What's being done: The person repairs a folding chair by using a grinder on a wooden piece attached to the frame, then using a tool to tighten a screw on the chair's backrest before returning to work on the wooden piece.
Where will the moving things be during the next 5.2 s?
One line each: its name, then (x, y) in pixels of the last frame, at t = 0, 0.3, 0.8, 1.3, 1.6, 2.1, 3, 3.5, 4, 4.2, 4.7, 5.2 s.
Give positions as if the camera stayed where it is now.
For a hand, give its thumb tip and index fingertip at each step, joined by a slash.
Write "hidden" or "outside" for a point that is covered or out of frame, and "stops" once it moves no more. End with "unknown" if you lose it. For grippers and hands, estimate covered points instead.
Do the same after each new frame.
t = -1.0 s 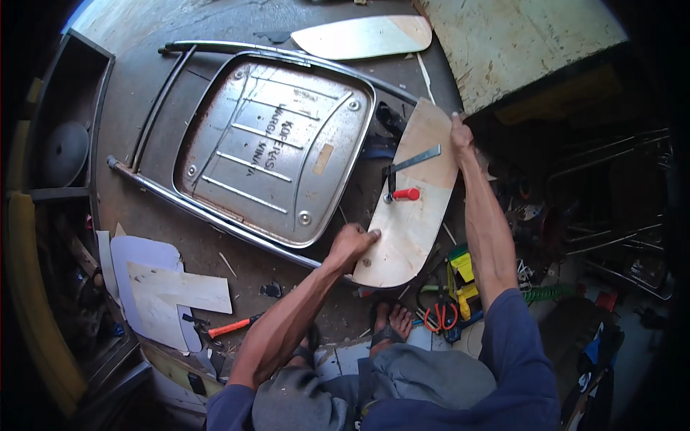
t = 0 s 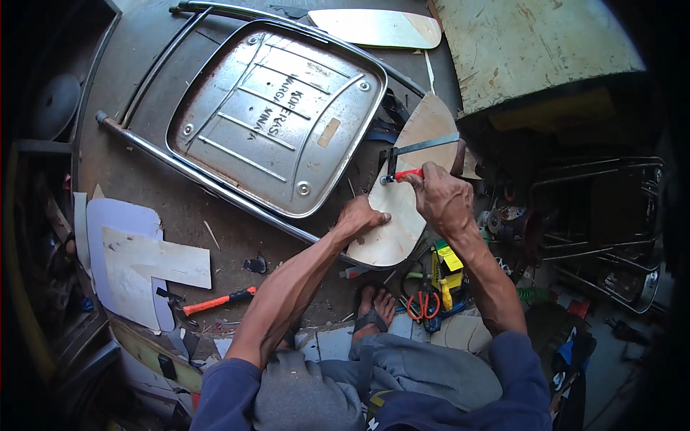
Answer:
metal folding chair: (280, 121) (281, 119) (278, 118) (279, 118) (276, 119) (275, 123) (366, 53) hidden hidden hidden hidden hidden
curved plywood backrest piece: (408, 196) (410, 195) (409, 195) (407, 195) (404, 194) (407, 191) (556, 194) hidden hidden hidden hidden hidden
red-handled F-clamp: (397, 164) (400, 164) (399, 162) (398, 161) (395, 159) (393, 149) (460, 15) hidden hidden hidden hidden hidden
left hand: (389, 219)/(375, 213) (388, 217)/(373, 211) (388, 215)/(373, 209) (388, 216)/(376, 208) (385, 216)/(373, 205) (376, 220)/(361, 199) (389, 276)/(461, 240) unknown
right hand: (415, 183)/(424, 171) (411, 177)/(427, 173) (408, 176)/(427, 173) (408, 169)/(424, 170) (407, 167)/(423, 168) (434, 182)/(444, 175) (604, 208)/(574, 201) unknown

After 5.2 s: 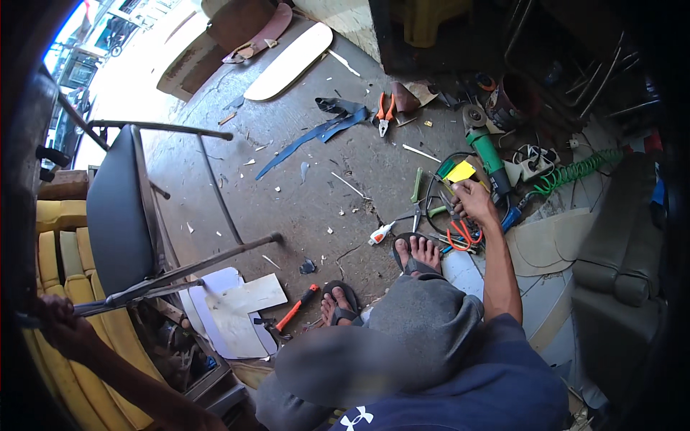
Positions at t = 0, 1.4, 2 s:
metal folding chair: (119, 215) (133, 113) (111, 113)
left hand: (35, 292)/(49, 307) (46, 179)/(44, 169) (47, 153)/(52, 138)
right hand: (454, 184)/(452, 190) (380, 208)/(378, 202) (374, 211)/(373, 206)

